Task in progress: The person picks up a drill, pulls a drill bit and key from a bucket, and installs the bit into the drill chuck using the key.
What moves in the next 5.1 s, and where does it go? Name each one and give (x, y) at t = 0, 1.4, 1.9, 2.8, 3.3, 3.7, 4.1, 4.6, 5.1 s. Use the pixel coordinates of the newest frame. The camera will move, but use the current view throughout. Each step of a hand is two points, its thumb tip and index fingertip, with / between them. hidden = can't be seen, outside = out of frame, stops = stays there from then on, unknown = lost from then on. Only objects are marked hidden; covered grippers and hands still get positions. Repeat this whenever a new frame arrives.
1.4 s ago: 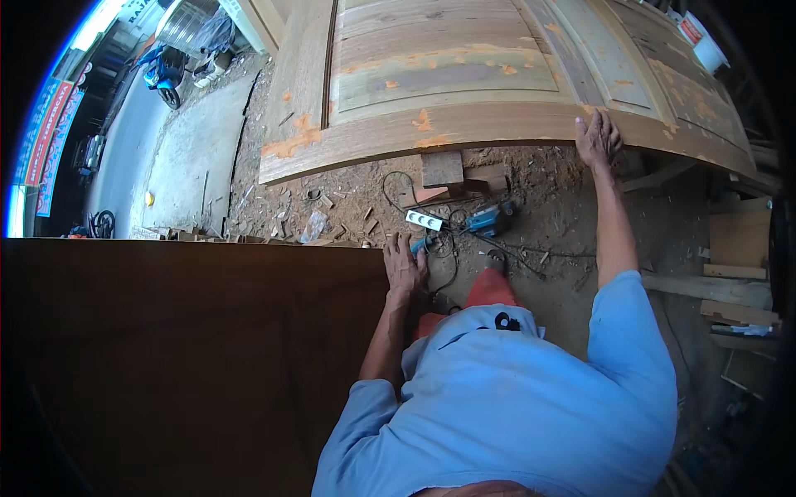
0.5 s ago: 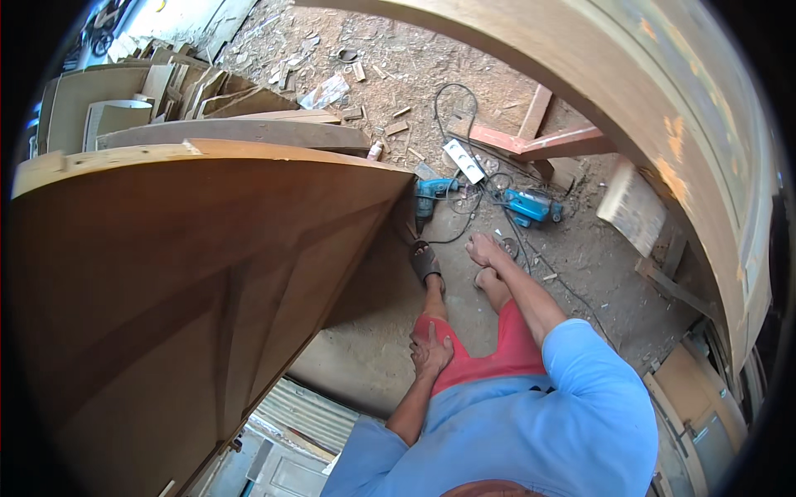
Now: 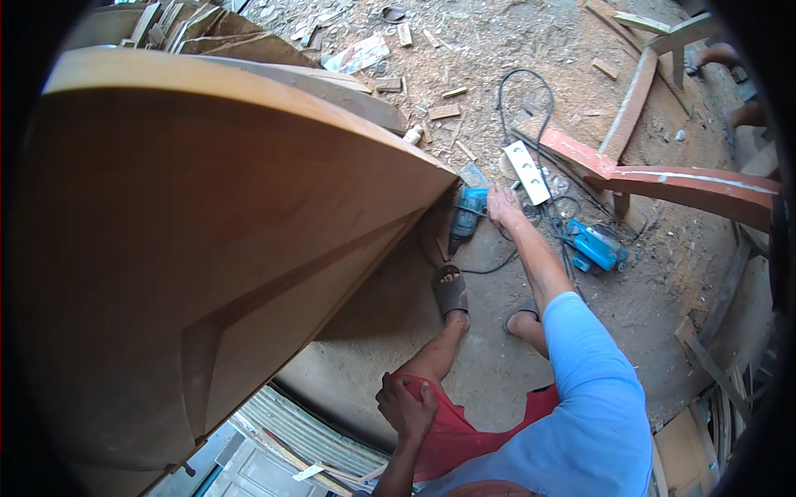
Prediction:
teal corded electric drill: (469, 211) (496, 395) outside outside outside (473, 460) (599, 480) outside outside
left hand: (426, 388)/(405, 380) (506, 356)/(529, 351) unknown
right hand: (494, 207)/(493, 192) (547, 470)/(563, 466) unknown

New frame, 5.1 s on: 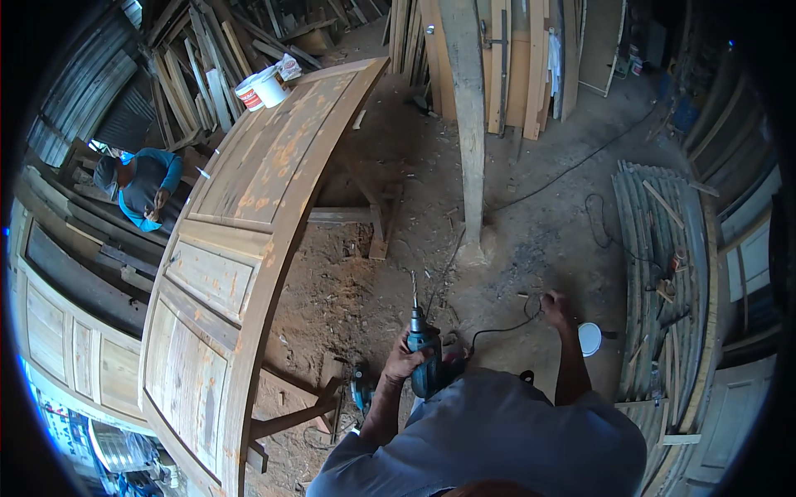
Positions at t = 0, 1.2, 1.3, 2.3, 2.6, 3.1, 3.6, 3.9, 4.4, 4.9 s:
teal corded electric drill: (424, 355) (573, 165) (570, 157) (531, 111) (507, 96) (487, 82) (462, 77) (432, 65) (407, 59) (393, 64)
left hand: (431, 353)/(430, 329) (582, 163)/(576, 152) (579, 153)/(572, 145) (503, 121)/(496, 123) (469, 108)/(459, 112) (415, 75)/(397, 73) (382, 79)/(357, 81) (377, 90)/(352, 87) (351, 87)/(338, 91) (352, 81)/(343, 83)
right hand: (542, 298)/(543, 298) (575, 178)/(572, 166) (573, 167)/(570, 156) (528, 109)/(527, 113) (507, 95)/(504, 100) (486, 80)/(487, 87) (460, 75)/(463, 81) (431, 62)/(435, 68) (406, 56)/(408, 63) (390, 62)/(395, 68)

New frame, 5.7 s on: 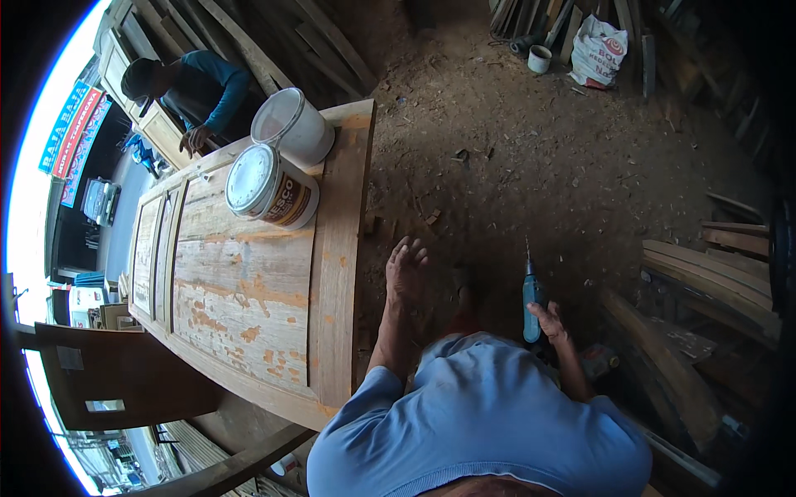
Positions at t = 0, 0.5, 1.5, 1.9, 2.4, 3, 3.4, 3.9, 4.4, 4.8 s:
teal corded electric drill: (531, 306) (560, 249) (504, 91) (482, 55) (457, 28) outside outside outside outside outside
left hand: (402, 251)/(407, 242) (363, 138)/(376, 137) (466, 87)/(470, 92) (475, 42)/(474, 44) (443, 19)/(442, 19) outside outside outside outside outside
right hand: (530, 307)/(533, 306) (560, 243)/(561, 249) (503, 93)/(506, 100) (484, 43)/(487, 50) (516, 15)/(515, 16) outside outside outside outside outside

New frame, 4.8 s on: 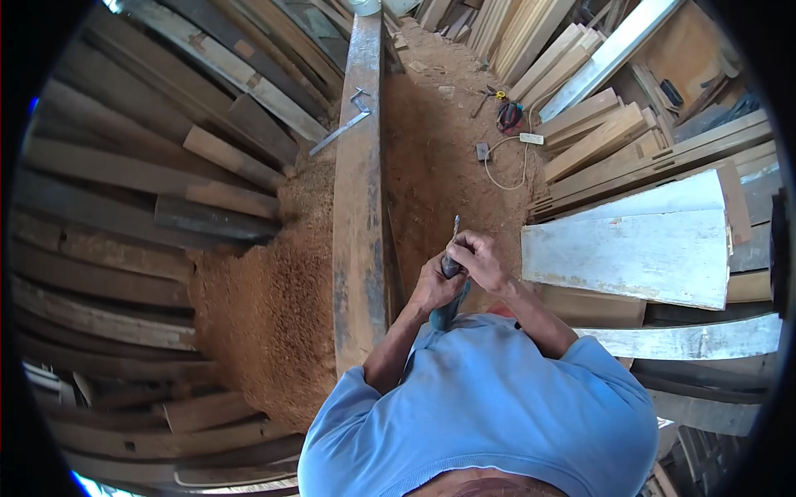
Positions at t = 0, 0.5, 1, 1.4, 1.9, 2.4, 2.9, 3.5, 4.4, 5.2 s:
teal corded electric drill: (446, 296) (439, 202) (439, 120) (419, 70) (400, 41) (392, 15) (407, 1) outside outside outside
left hand: (463, 274)/(461, 267) (452, 189)/(452, 184) (440, 105)/(438, 104) (421, 59)/(420, 59) (398, 34)/(396, 32) (389, 11)/(388, 10) outside outside outside outside
right hand: (452, 249)/(453, 254) (452, 141)/(448, 148) (470, 64)/(469, 71) (461, 33)/(459, 37) outside/(461, 1) outside (448, 4)/(451, 7) (424, 1)/(427, 4) (426, 13)/(429, 17) (388, 3)/(393, 6)

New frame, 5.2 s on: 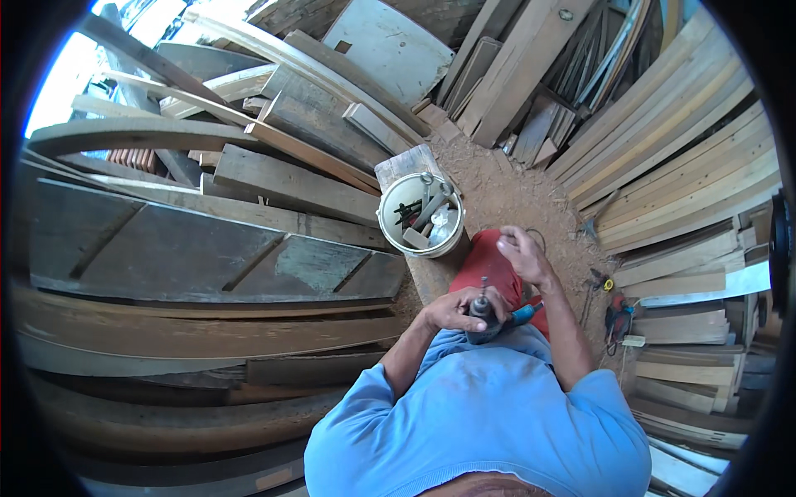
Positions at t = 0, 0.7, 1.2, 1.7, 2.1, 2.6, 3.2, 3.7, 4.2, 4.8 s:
teal corded electric drill: (488, 322) (452, 316) (450, 310) (447, 307) (447, 309) (445, 308) (446, 309) (446, 307) stops
white plastic tool bucket: (423, 216) (436, 244) (427, 239) stops
left hand: (486, 331)/(500, 317) (418, 289)/(419, 287) (415, 272)/(409, 280) (416, 273)/(410, 279) (415, 275)/(411, 280) (415, 275)/(411, 279) (418, 275)/(411, 280) (417, 272)/(412, 278) (419, 269)/(414, 274) (419, 264)/(414, 270)
right hand: (501, 242)/(504, 230) (474, 234)/(472, 214) (444, 231)/(441, 216) (419, 262)/(425, 260) (436, 274)/(433, 270) (418, 266)/(421, 262) (435, 252)/(431, 244) (422, 247)/(423, 242) (431, 245)/(426, 238) (437, 239)/(431, 236)

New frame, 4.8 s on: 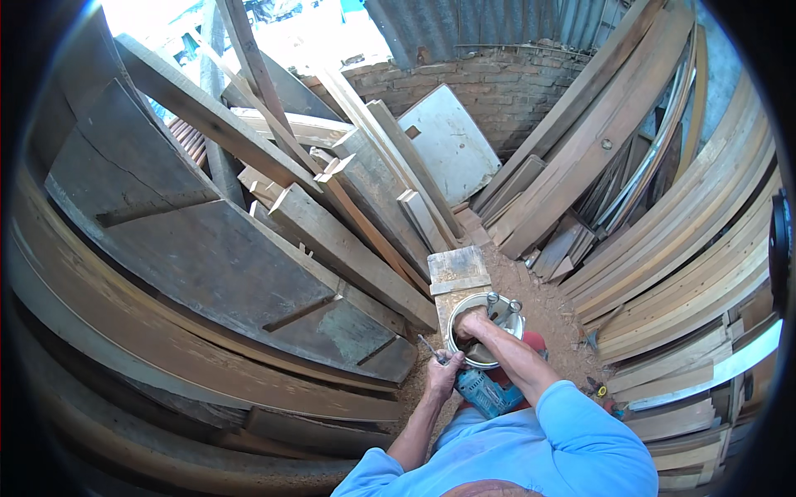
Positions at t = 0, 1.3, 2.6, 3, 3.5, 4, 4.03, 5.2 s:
teal corded electric drill: (483, 391) (482, 394) (484, 394) (490, 395) (527, 400) stops
small metal chuck key: hidden hidden hidden (514, 333) (549, 367) (541, 374) stops
left hand: (462, 353)/(453, 358) (457, 354)/(452, 359) (458, 355)/(452, 360) (436, 360)/(453, 358) (511, 370)/(521, 354) (521, 372)/(521, 356) (521, 371)/(523, 356) (518, 366)/(526, 356)
right hand: (470, 335)/(463, 331) (467, 337)/(462, 329) (472, 332)/(469, 317) (515, 338)/(512, 331) (557, 369)/(552, 353) (546, 377)/(544, 371) (547, 376)/(545, 371) (548, 374)/(542, 377)

